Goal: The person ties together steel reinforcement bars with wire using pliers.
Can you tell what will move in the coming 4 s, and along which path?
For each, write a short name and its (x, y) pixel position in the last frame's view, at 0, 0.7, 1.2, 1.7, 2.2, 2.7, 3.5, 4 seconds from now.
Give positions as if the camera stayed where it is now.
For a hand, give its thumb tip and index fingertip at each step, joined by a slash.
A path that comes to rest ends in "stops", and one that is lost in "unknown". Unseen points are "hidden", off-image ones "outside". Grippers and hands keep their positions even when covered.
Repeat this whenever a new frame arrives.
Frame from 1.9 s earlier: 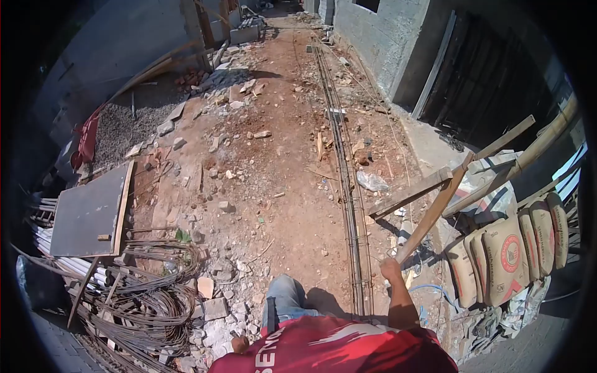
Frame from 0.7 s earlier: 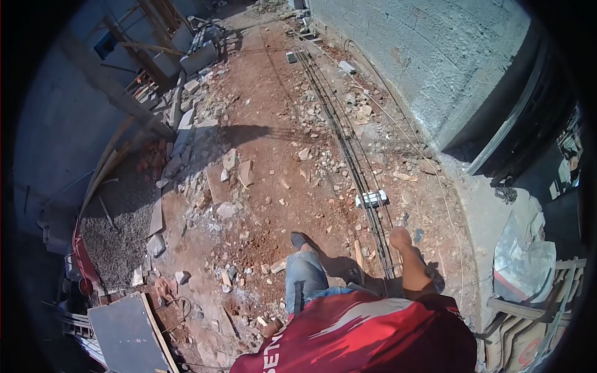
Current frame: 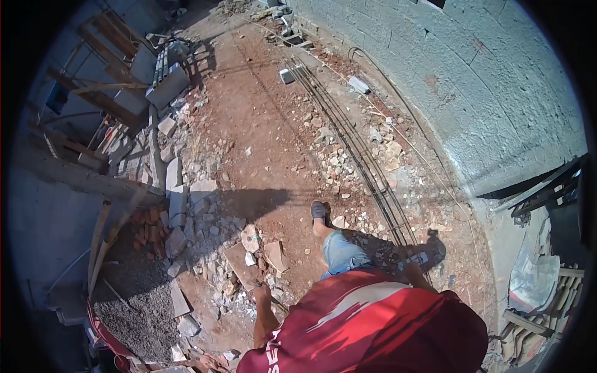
long-handled steel pliers: (278, 304) (230, 153) (217, 80) (271, 66) (273, 84) (277, 95) (285, 105) (285, 105)
thin tie wire: hidden hidden hidden hidden (281, 76) (285, 79) (290, 84) (296, 90)
left hand: (264, 286)/(267, 290) (226, 182)/(223, 187) (223, 66)/(220, 70) (281, 60)/(277, 61) (281, 80)/(277, 80) (286, 86)/(282, 88) (291, 81)/(290, 85) (292, 82)/(296, 81)
right hand: (404, 270)/(405, 270) (344, 151)/(346, 153) (305, 130)/(305, 134) (295, 115)/(294, 119) (295, 134)/(294, 136) (276, 85)/(279, 90) (282, 84)/(284, 85) (295, 90)/(295, 90)

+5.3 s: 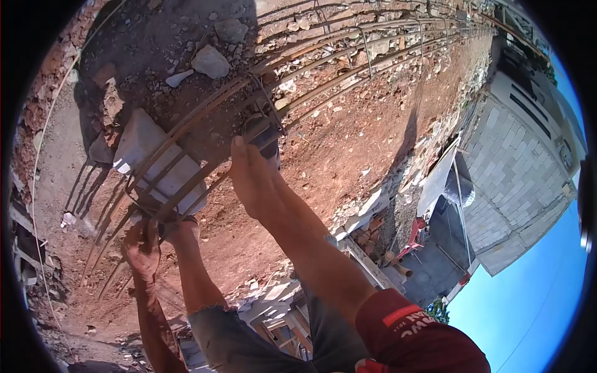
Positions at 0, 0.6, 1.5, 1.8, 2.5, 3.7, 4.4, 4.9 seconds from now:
thin tie wire: hidden hidden (204, 190) (200, 203) (164, 206) (164, 229) (161, 253) (157, 235)
left hand: (148, 222)/(147, 217) (173, 204)/(173, 195) (141, 215)/(140, 206) (141, 214)/(141, 207) (139, 205)/(140, 203) (165, 234)/(173, 229) (156, 220)/(160, 221) (149, 219)/(154, 217)
right hand: (232, 147)/(227, 149) (237, 147)/(234, 142) (235, 203)/(224, 198) (223, 207)/(223, 206) (185, 208)/(184, 205) (167, 236)/(163, 236) (165, 260)/(169, 259) (160, 212)/(166, 218)

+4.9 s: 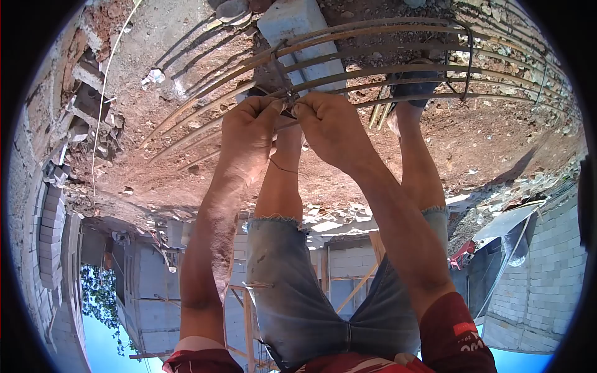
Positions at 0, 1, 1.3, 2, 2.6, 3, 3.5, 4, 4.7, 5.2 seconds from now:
long-handled steel pliers: (382, 108) (382, 108) (382, 108) (382, 108) (382, 108) (382, 108) (382, 108) (383, 119) (375, 150) (290, 154)
thin tie wire: (283, 126) (289, 120) (282, 120) (288, 158) (289, 144) (299, 119) (456, 112) hidden hidden hidden
left hand: (283, 104)/(288, 105) (281, 112)/(287, 102) (282, 111)/(288, 99) (283, 113)/(294, 112) (277, 108)/(293, 108) (309, 126)/(311, 119) (313, 91)/(306, 95) (298, 139)/(296, 127) (333, 141)/(329, 124) (316, 124)/(332, 136)
right hand: (301, 103)/(302, 112) (298, 88)/(297, 74) (290, 99)/(297, 83) (304, 103)/(309, 96) (296, 108)/(301, 107) (294, 104)/(301, 104) (447, 121)/(443, 130) (377, 108)/(403, 115) (387, 167)/(386, 167) (346, 189)/(355, 190)

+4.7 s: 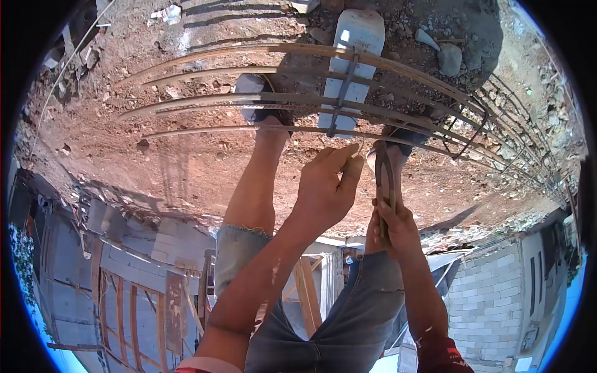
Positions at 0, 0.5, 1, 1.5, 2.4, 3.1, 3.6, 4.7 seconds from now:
long-handled steel pliers: (385, 182) (351, 164) (349, 158) (346, 158) (360, 153) (386, 135) (405, 110) (374, 143)
left hand: (360, 163)/(355, 145) (373, 143)/(368, 158) (378, 148)/(372, 161) (376, 141)/(367, 160) (379, 135)/(387, 157) (366, 113)/(389, 113) (353, 103)/(385, 94) (367, 106)/(376, 120)
right hand: (381, 199)/(376, 199) (373, 212)/(366, 215) (382, 205)/(375, 217) (385, 200)/(378, 224) (376, 180)/(375, 208) (438, 177)/(451, 166) (459, 94)/(462, 90) (424, 177)/(434, 188)

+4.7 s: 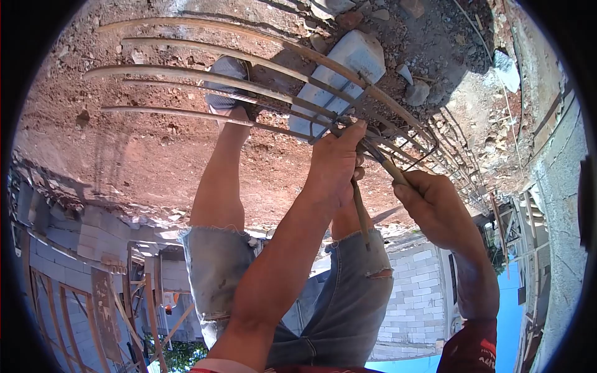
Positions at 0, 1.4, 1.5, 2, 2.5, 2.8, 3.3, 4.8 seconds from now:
long-handled steel pliers: (367, 159) (354, 168) (354, 176) (359, 169) (364, 166) (343, 176) (330, 164) (325, 136)
left hand: (360, 124)/(362, 137) (364, 130)/(369, 155) (362, 131)/(367, 158) (361, 141)/(370, 150) (372, 134)/(378, 139) (341, 134)/(367, 154) (361, 137)/(377, 164) (390, 194)/(389, 180)
right hand: (401, 190)/(404, 197) (359, 208)/(369, 201) (359, 211)/(352, 219) (381, 201)/(390, 198) (383, 211)/(397, 209) (366, 222)/(364, 225) (352, 212)/(364, 205) (396, 217)/(393, 215)

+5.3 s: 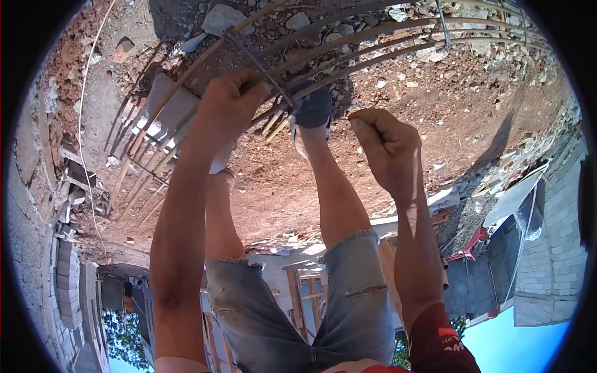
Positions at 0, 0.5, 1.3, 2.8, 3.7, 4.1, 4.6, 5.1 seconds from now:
long-handled steel pliers: (275, 123) (275, 123) (271, 120) (326, 163) (473, 59) stops
thin tie wire: (346, 117) (455, 84) hidden hidden hidden (556, 121) (542, 80) (544, 64)
left hand: (266, 88)/(263, 87) (283, 49)/(275, 49) (284, 124)/(273, 101) (347, 164)/(328, 165) (565, 144)/(570, 128) (557, 124)/(556, 117) (501, 27)/(491, 20) unknown
right hand: (361, 123)/(356, 117) (458, 102)/(449, 97) (436, 135)/(437, 138) (533, 180)/(527, 179) (551, 142)/(551, 134) (555, 137)/(556, 131) (547, 104)/(546, 95) unknown

